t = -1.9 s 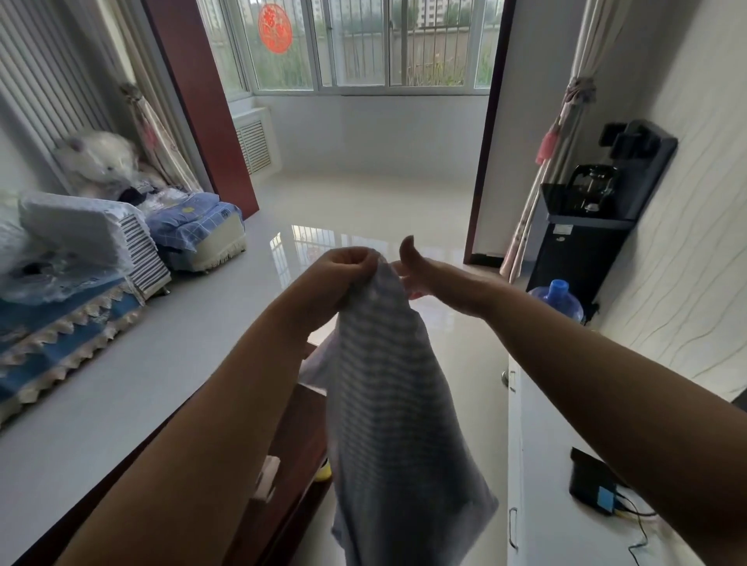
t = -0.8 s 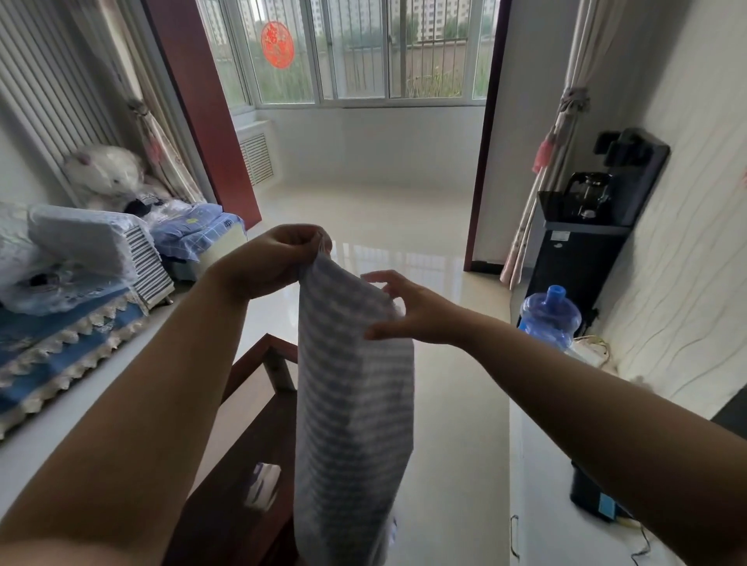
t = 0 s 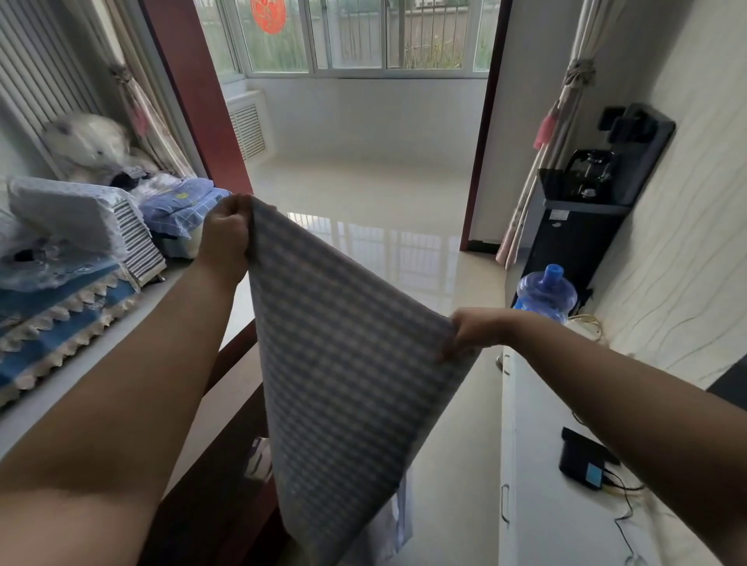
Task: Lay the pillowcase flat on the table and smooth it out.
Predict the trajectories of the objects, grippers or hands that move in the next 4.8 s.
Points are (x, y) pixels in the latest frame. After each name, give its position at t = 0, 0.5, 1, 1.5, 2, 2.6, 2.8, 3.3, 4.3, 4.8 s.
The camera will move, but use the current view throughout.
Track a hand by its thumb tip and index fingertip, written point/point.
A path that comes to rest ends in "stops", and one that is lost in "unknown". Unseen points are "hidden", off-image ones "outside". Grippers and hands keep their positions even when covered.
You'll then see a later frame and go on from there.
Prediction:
blue-and-white checked pillowcase: (348, 391) (371, 389) (390, 371) (386, 370) (396, 322) (434, 235) (437, 215) (417, 220) (387, 269) (373, 267)
left hand: (250, 213)/(268, 208) (237, 247)/(246, 235) (245, 247)/(258, 236) (250, 209)/(251, 211) (309, 199)/(317, 190) (363, 166)/(365, 154) (355, 161)/(368, 152) (363, 154)/(370, 151) (375, 172)/(379, 176) (367, 178)/(358, 187)
right hand: (434, 360)/(438, 352) (481, 275)/(491, 286) (497, 241)/(499, 244) (488, 258)/(488, 271) (500, 185)/(511, 206) (527, 132)/(531, 140) (531, 136)/(534, 144) (527, 197)/(531, 198) (407, 320)/(413, 301) (394, 319)/(384, 320)

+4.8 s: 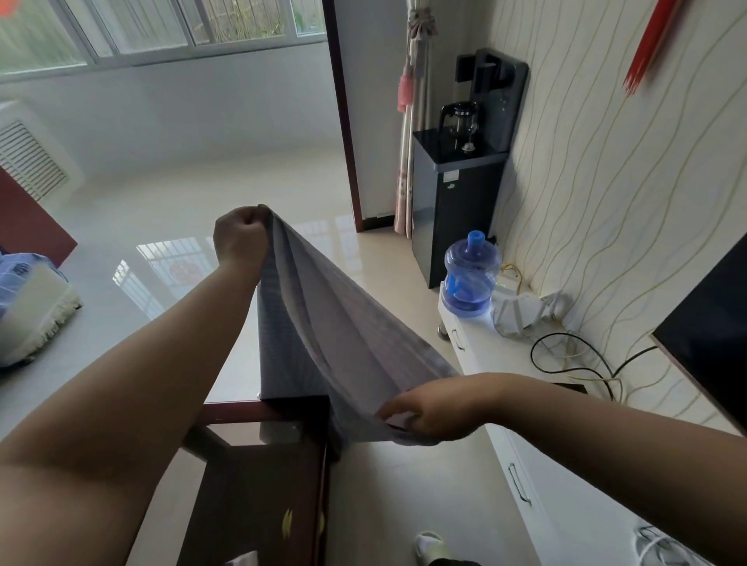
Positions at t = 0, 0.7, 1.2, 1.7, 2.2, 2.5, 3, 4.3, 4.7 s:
blue-and-white checked pillowcase: (333, 350) (340, 344) (390, 344) (381, 358) (368, 365) (371, 367) (372, 355) (361, 262) (326, 185)
left hand: (264, 215)/(259, 235) (231, 209)/(240, 202) (207, 239)/(217, 221) (227, 205)/(238, 203) (220, 205)/(231, 200) (223, 201)/(233, 199) (211, 203)/(220, 197) unknown
right hand: (401, 421)/(381, 421) (416, 356)/(416, 345) (458, 247)/(445, 242) (500, 280)/(489, 256) (465, 303)/(428, 274) (471, 316)/(450, 299) (509, 270)/(522, 265) (455, 100)/(456, 102) (427, 52)/(430, 53)

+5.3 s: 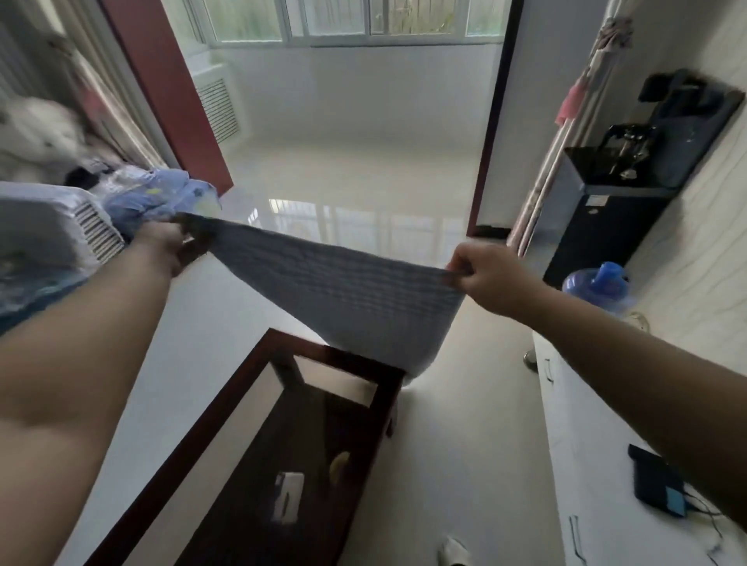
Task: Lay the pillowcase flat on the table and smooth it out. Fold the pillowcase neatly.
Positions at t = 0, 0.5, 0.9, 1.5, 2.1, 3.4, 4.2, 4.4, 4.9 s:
blue-and-white checked pillowcase: (356, 298) (217, 486) outside outside (211, 538) (282, 426) (289, 433) (291, 429) (288, 442)
left hand: (186, 223)/(191, 214) outside outside outside (176, 565)/outside (339, 370)/(329, 387) (297, 379)/(300, 382) (299, 385)/(299, 385) (291, 392)/(290, 389)
right hand: (451, 277)/(449, 279) outside outside outside (280, 529)/(284, 531) (362, 376)/(366, 384) (364, 366)/(364, 366) (351, 370)/(343, 374) (360, 366)/(357, 368)

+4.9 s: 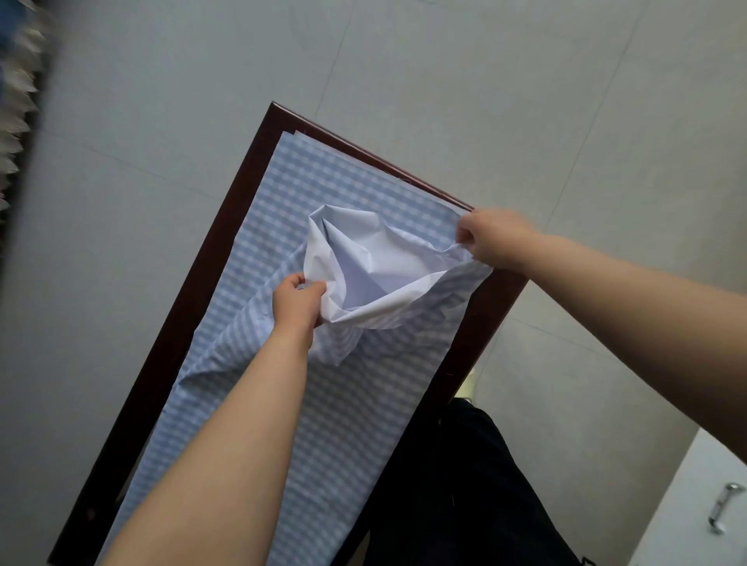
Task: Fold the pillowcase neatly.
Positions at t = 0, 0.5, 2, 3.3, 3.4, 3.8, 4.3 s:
blue-and-white checked pillowcase: (321, 379) (314, 378) (302, 377) (295, 361) (297, 361) (298, 360) (292, 365)
left hand: (322, 286)/(319, 279) (291, 291)/(294, 271) (301, 337)/(240, 341) (298, 342)/(243, 311) (298, 343)/(243, 312) (301, 343)/(244, 312) (259, 295)/(215, 279)
right hand: (465, 238)/(457, 239) (482, 228)/(483, 234) (244, 196)/(275, 186) (268, 142)/(291, 148) (265, 148)/(284, 136) (266, 165)/(253, 143) (281, 158)/(282, 149)

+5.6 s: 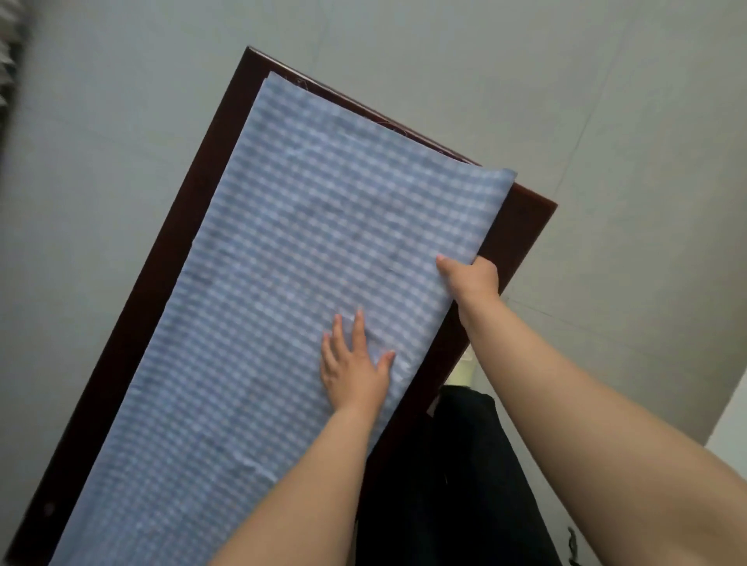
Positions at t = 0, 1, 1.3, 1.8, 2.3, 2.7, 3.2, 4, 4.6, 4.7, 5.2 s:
blue-and-white checked pillowcase: (286, 344) (273, 452) (268, 465) (249, 495) (226, 550) outside outside outside outside outside outside
left hand: (391, 351)/(356, 314) (390, 512)/(339, 475) (384, 496)/(341, 469) (346, 482)/(336, 450) (99, 536)/(162, 476) outside outside outside outside outside outside
right hand: (435, 255)/(446, 254) (452, 372)/(453, 362) (459, 350)/(460, 334) (368, 396)/(355, 373) (281, 505)/(258, 501) (288, 562)/(258, 562) outside outside outside outside outside

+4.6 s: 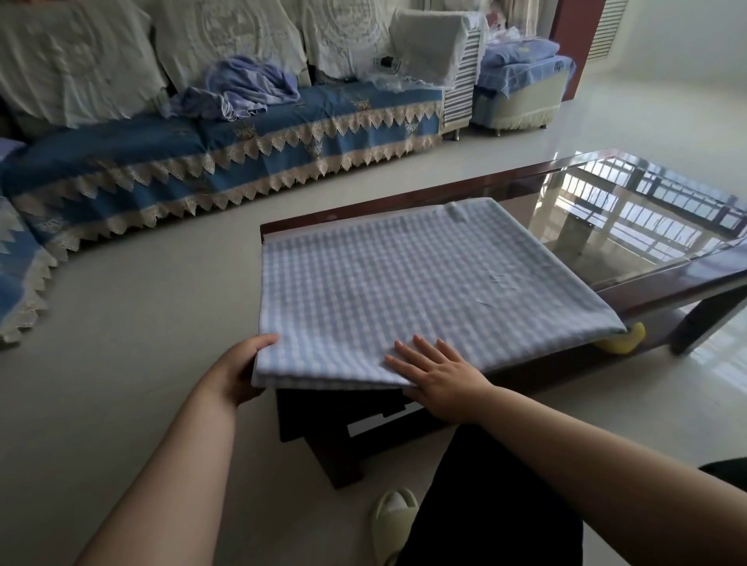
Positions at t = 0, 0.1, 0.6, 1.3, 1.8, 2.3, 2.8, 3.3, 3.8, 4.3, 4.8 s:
blue-and-white checked pillowcase: (414, 292) (419, 292) (487, 262) (495, 278) (499, 274) (495, 274) (472, 301) (469, 306) (467, 281) (469, 289) (470, 292)
left hand: (280, 338)/(291, 339) (282, 323)/(292, 312) (497, 213)/(491, 213) (497, 303)/(481, 282) (490, 312)/(482, 290) (480, 395)/(490, 330) (388, 385)/(428, 355) (375, 347)/(399, 316) (378, 306)/(373, 313) (387, 296)/(375, 309) (424, 305)/(430, 278)
right hand: (401, 389)/(387, 352) (396, 398)/(390, 347) (602, 269)/(550, 291) (603, 305)/(596, 303) (562, 285)/(547, 262) (532, 301)/(524, 291) (530, 319)/(513, 322) (557, 357)/(528, 317) (555, 333)/(548, 326) (553, 303)/(555, 329) (549, 304)/(562, 326)

